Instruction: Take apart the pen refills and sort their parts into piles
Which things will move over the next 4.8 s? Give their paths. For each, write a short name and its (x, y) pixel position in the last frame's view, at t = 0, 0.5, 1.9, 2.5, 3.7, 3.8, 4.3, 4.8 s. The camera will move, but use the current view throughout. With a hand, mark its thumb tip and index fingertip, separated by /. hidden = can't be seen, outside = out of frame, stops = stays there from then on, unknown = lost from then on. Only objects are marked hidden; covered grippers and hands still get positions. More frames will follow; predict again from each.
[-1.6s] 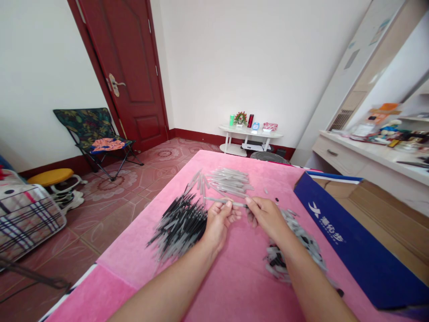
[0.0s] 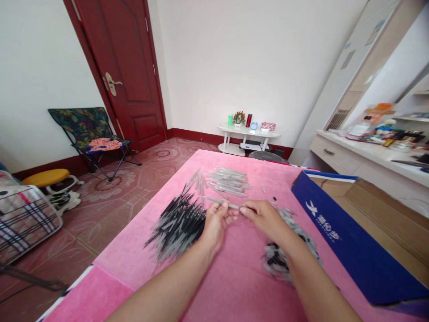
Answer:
translucent pen with black end: (226, 204) (231, 201) (242, 211) (245, 211) (244, 212) (247, 207) (368, 202) hidden
translucent pen cap: hidden (280, 205) (265, 193) (260, 196) (254, 201) (254, 197) hidden hidden
left hand: (228, 202)/(229, 205) (234, 207)/(239, 203) (246, 215)/(247, 208) (248, 217)/(249, 209) (243, 217)/(244, 213) (240, 212)/(243, 210) (235, 207)/(243, 208) (235, 207)/(245, 218)
right hand: (242, 210)/(243, 217) (283, 212)/(278, 206) (262, 199)/(263, 193) (261, 201)/(257, 198) (251, 202)/(252, 206) (250, 199)/(251, 203) (379, 206)/(390, 205) (326, 200)/(337, 203)

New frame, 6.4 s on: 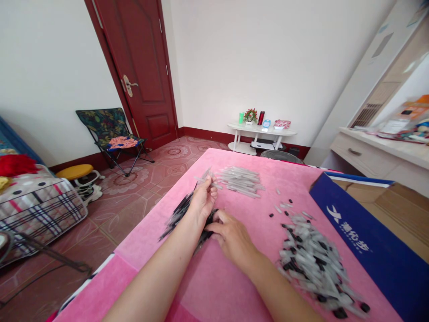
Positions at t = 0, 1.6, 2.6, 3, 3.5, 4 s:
translucent pen barrel: (207, 177) hidden (235, 199) (240, 194) (255, 216) (232, 200)
black ink refill: hidden (272, 189) (257, 206) hidden hidden hidden
small black end plug: (271, 215) (271, 215) (271, 215) (271, 215) (266, 208) (260, 201)
right hand: (214, 234)/(209, 233) (275, 191)/(279, 186) (256, 209)/(255, 204) (330, 176)/(325, 170) unknown

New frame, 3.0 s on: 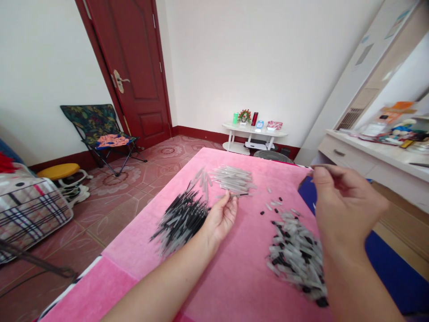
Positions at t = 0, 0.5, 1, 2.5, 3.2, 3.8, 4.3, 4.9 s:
translucent pen barrel: (231, 192) (245, 213) (224, 199) (223, 200) (224, 200) stops
small black end plug: (262, 213) (257, 206) (250, 199) (255, 193) (246, 200) stops
left hand: (228, 194)/(230, 194) (248, 211)/(251, 214) (228, 197)/(229, 198) (229, 199)/(230, 199) stops

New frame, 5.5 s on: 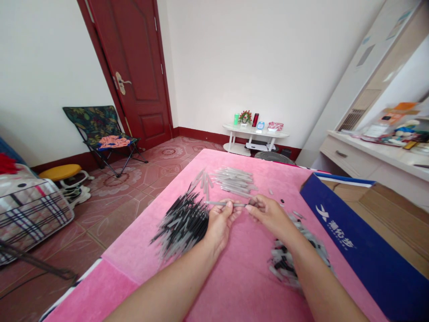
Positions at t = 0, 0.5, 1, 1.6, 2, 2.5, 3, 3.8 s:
small black end plug: (246, 206) (246, 205) (246, 206) (245, 204) (246, 205) (250, 213) (246, 223) (238, 226)
left hand: (233, 203)/(234, 203) (233, 203)/(233, 203) (231, 202)/(233, 202) (230, 201)/(232, 202) (231, 201)/(232, 203) (237, 205)/(238, 205) (236, 203)/(239, 213) (234, 202)/(238, 214)
right hand: (249, 205)/(250, 210) (248, 204)/(250, 210) (259, 194)/(250, 216) (264, 191)/(254, 213) (251, 198)/(248, 214) (252, 198)/(252, 210) (255, 194)/(251, 204) (247, 201)/(248, 213)

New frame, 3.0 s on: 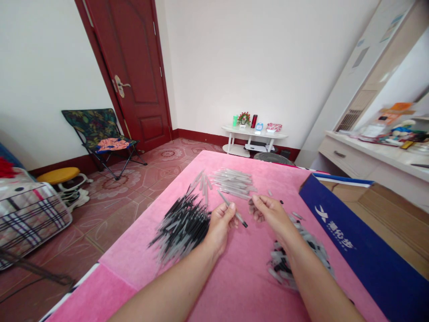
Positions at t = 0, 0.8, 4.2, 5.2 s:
small black end plug: (245, 224) (237, 228) hidden hidden
right hand: (253, 196)/(250, 205) (245, 203)/(246, 215) (234, 216)/(235, 212) (255, 206)/(248, 195)

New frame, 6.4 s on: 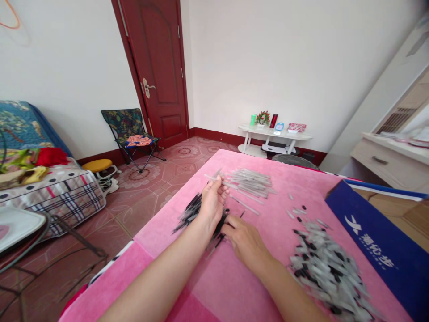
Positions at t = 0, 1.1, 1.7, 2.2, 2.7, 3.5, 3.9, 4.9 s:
translucent pen barrel: (216, 176) (242, 198) (245, 201) (253, 211) (245, 208) stops
small black end plug: hidden hidden hidden hidden hidden (301, 218) (295, 212) (270, 213)
left hand: (221, 178)/(223, 178) (243, 199)/(242, 198) (244, 201)/(243, 200) (250, 210)/(252, 211) (243, 206)/(245, 207) stops
right hand: (227, 234)/(223, 236) (277, 200)/(276, 195) (268, 201)/(269, 192) (298, 201)/(296, 201) (295, 224)/(289, 220) (305, 222)/(300, 220) (293, 215)/(290, 214) (271, 218)/(272, 215)

